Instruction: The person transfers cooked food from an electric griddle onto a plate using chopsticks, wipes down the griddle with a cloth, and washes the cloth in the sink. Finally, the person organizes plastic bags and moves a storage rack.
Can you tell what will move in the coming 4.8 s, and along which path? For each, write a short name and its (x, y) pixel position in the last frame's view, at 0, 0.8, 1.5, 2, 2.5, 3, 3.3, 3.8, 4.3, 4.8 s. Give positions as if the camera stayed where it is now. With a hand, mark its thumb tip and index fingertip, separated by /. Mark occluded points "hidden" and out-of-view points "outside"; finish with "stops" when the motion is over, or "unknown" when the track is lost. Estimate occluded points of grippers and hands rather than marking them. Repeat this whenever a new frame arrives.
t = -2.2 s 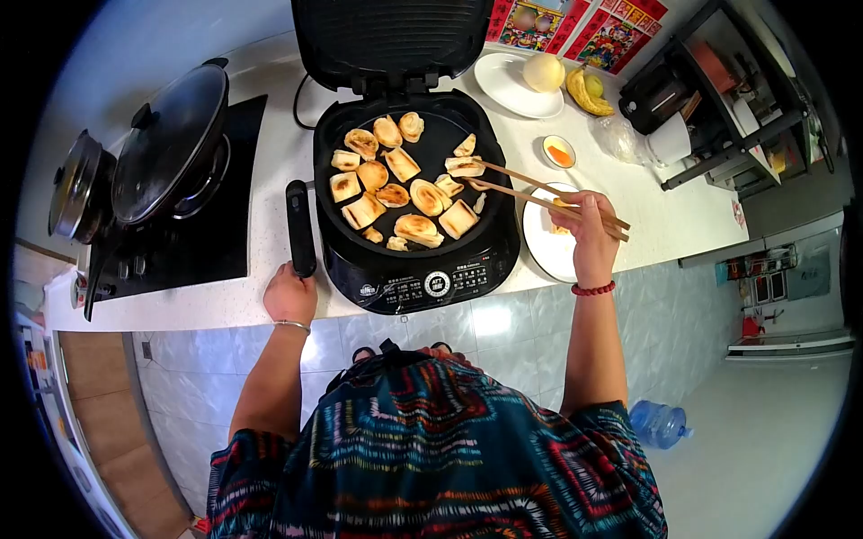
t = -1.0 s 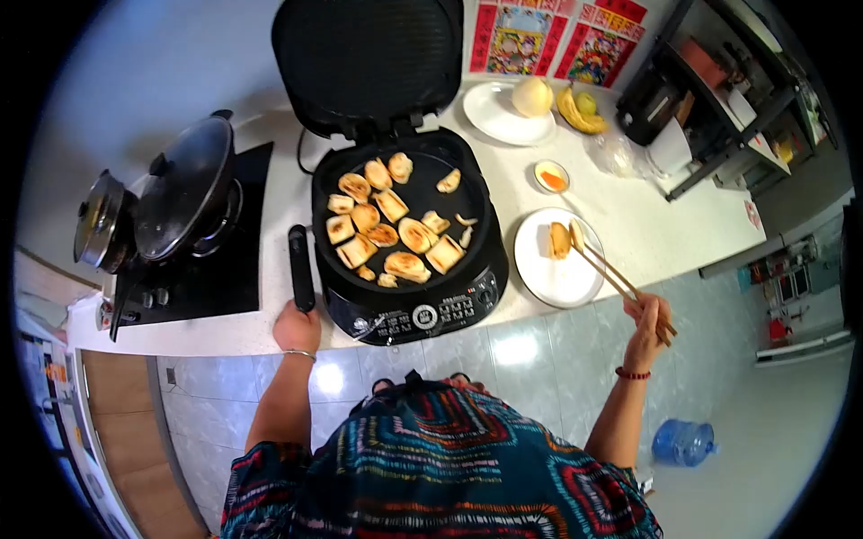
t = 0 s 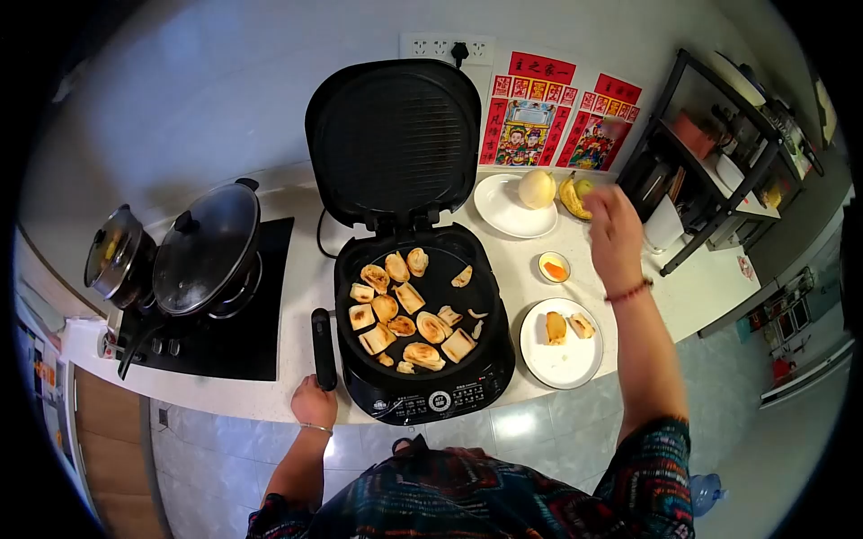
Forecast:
pair of wooden chopsticks: hidden (486, 39) (459, 42) (457, 40) (458, 40) (466, 49) (487, 110) (511, 199) (515, 181) (535, 264)
black power plug: (460, 51) (460, 51) (453, 57) (454, 56) (455, 56) (466, 67) (491, 105) (503, 161) (506, 188) (506, 188)
right hand: (594, 203)/(592, 201) (480, 48)/(489, 50) (447, 47)/(472, 57) (453, 48)/(472, 57) (452, 47)/(471, 57) (455, 59)/(465, 64) (486, 103)/(492, 109) (500, 151)/(500, 157) (525, 129)/(519, 139) (590, 255)/(575, 257)

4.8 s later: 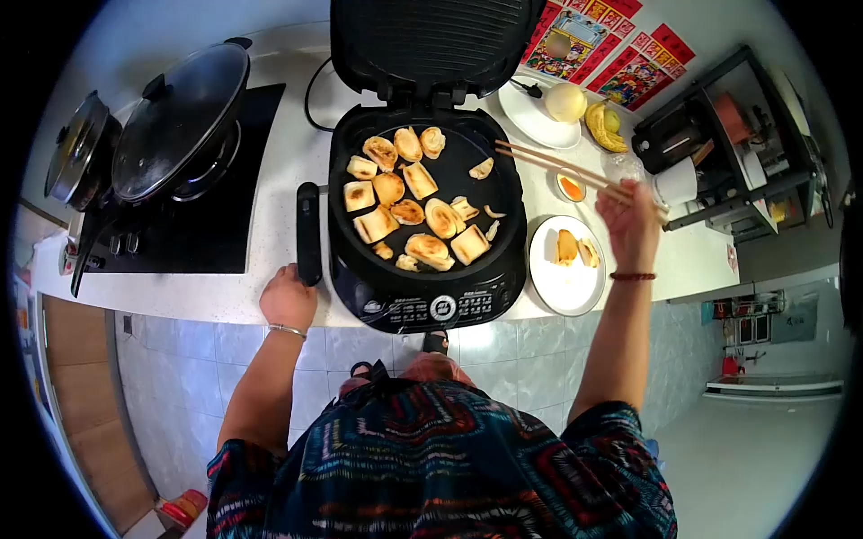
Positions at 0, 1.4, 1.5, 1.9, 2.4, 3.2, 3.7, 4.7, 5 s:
pair of wooden chopsticks: (580, 175) (621, 292) (617, 297) (624, 289) (609, 258) (604, 256) (570, 256) (613, 310) (613, 307)
wedge-shaped toasted bun piece: (481, 168) (564, 228) (560, 235) (522, 244) stops
thin curved bun scrap: (494, 213) (494, 213) (494, 213) (494, 213) (494, 213) (494, 213) (493, 210) (542, 263) (540, 269)
left hand: (306, 285)/(296, 276) (306, 283)/(297, 284) (308, 281)/(299, 284) (304, 278)/(292, 281) (306, 280)/(296, 280) (305, 283)/(297, 282) (275, 235)/(288, 244) (304, 226)/(299, 225) (305, 226)/(300, 225)
right hand: (643, 185)/(624, 182) (659, 319)/(648, 315) (653, 320)/(642, 317) (653, 310)/(644, 306) (632, 296)/(623, 287) (637, 296)/(625, 285) (619, 262)/(603, 260) (658, 328)/(649, 323) (659, 330)/(647, 325)

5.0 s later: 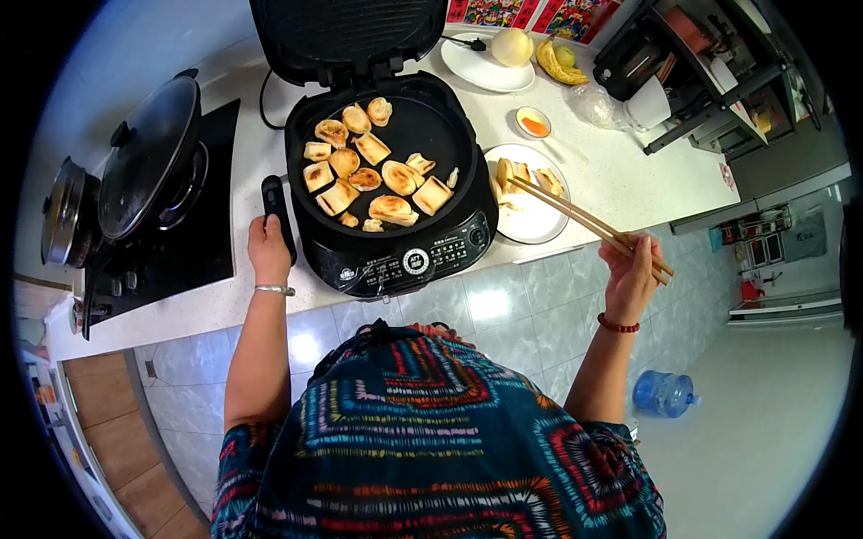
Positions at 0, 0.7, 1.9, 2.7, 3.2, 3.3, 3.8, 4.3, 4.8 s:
pair of wooden chopsticks: (591, 225) (510, 217) (591, 226) (517, 214) (536, 212) (567, 204) (581, 192) (523, 182) (512, 177)
thin pale bun scrap: (452, 178) (452, 178) (510, 199) (506, 214) stops
square toasted bun piece: (431, 195) (431, 195) (431, 195) (431, 195) (433, 187) (466, 163) (516, 161) (508, 160) (508, 160)
right hand: (647, 239)/(633, 237) (527, 218)/(525, 218) (640, 229)/(628, 230) (574, 203)/(549, 209) (603, 208)/(575, 211) (639, 217)/(614, 215) (625, 201)/(611, 201) (588, 177)/(571, 177) (569, 170)/(557, 172)

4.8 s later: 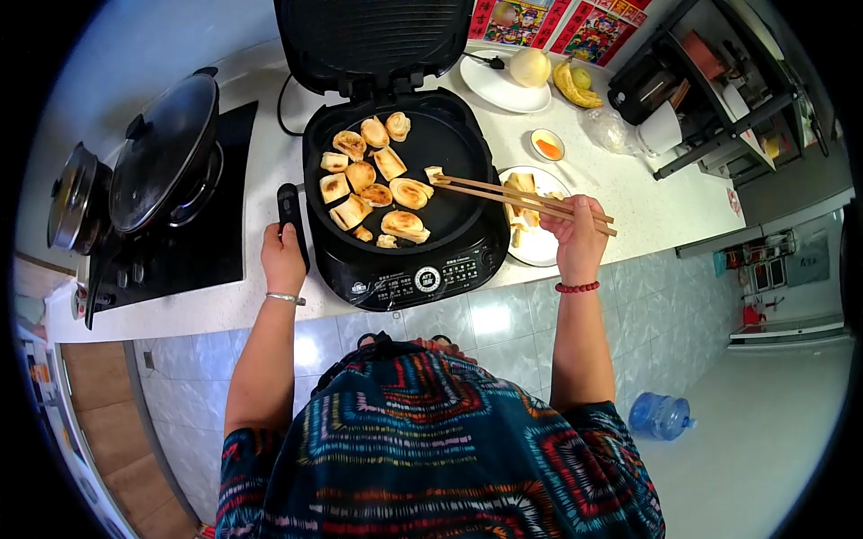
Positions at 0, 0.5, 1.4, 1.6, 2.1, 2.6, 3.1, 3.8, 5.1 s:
pair of wooden chopsticks: (526, 202) (523, 200) (604, 221) (598, 221) (498, 219) (582, 214) (600, 238) (464, 212) (587, 271)
small ragged toasted bun piece: (436, 175) (441, 170) (545, 185) (541, 191) hidden hidden hidden hidden hidden
oval swirled toasted bun slice: (410, 193) (410, 193) (410, 193) (410, 193) (410, 193) (499, 158) (553, 199) stops
small dark-browned bun slice: (376, 195) (376, 195) (376, 195) (376, 195) (376, 195) (376, 195) (376, 195) (376, 194) (515, 221)
right hand: (582, 198)/(570, 199) (576, 200)/(559, 200) (644, 234)/(631, 232) (639, 234)/(625, 232) (554, 212)/(531, 214) (638, 238)/(622, 234) (646, 263)/(633, 259) (516, 199)/(497, 202) (636, 288)/(623, 286)

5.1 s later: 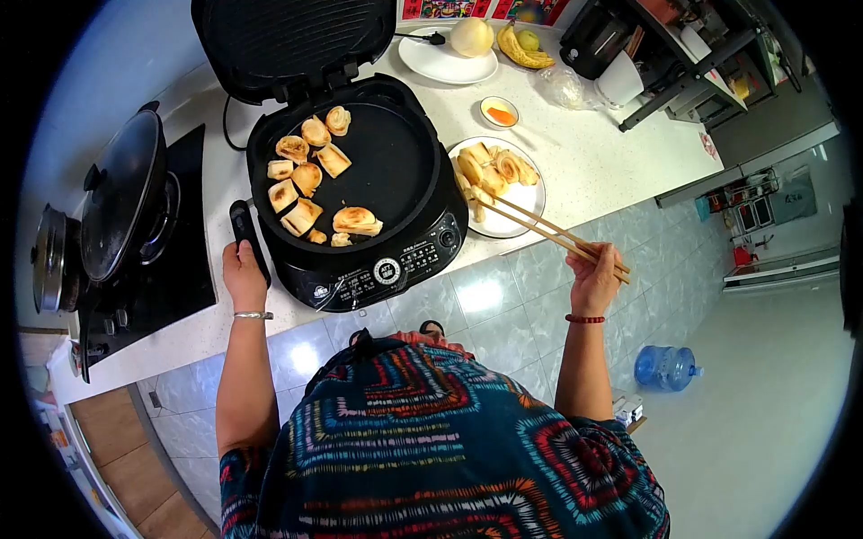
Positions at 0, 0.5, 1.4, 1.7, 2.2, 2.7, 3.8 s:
pair of wooden chopsticks: (556, 236) (552, 234) (432, 226) (519, 207) (586, 235) (545, 212) (567, 231)
large oval toasted bun slice: (357, 221) (357, 221) (350, 223) (413, 172) (522, 195) stops
right hand: (611, 247)/(597, 246) (603, 241)/(585, 241) (490, 205)/(470, 215) (603, 220)/(578, 215) (632, 247)/(615, 247) (581, 205)/(568, 207) (607, 217)/(589, 225)

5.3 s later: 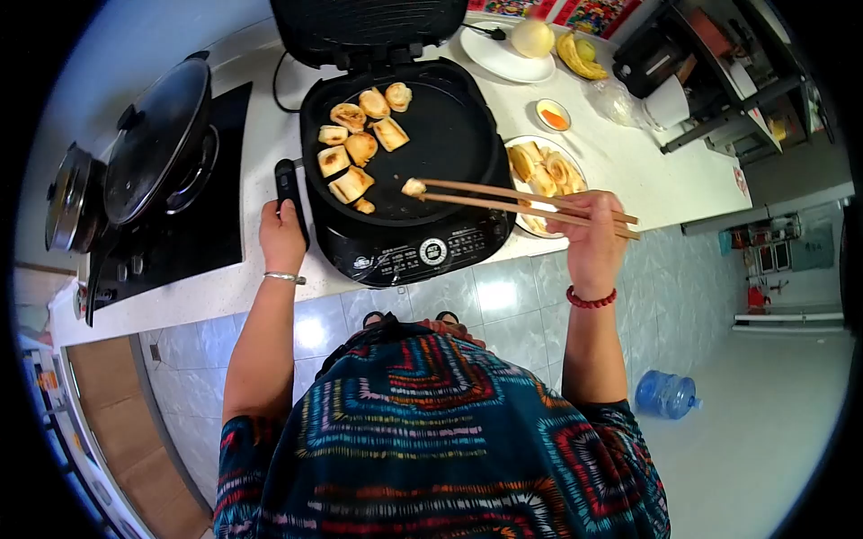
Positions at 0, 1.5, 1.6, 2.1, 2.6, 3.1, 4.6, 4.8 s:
pair of wooden chopsticks: (529, 205) (475, 211) (500, 206) (607, 257) (489, 201) (473, 177) (460, 153) (465, 148)
small browned bun chunk: (364, 206) (373, 204) (387, 188) (536, 219) hidden hidden hidden hidden
large rectangular toasted bun piece: (351, 185) (351, 185) (351, 185) (351, 185) (351, 185) (357, 170) (561, 200) (561, 200)
right hand: (603, 197)/(578, 202) (529, 195)/(511, 199) (565, 197)/(546, 200) (655, 264)/(642, 264) (554, 194)/(537, 195) (531, 162)/(509, 168) (487, 145)/(476, 150) (502, 139)/(487, 146)

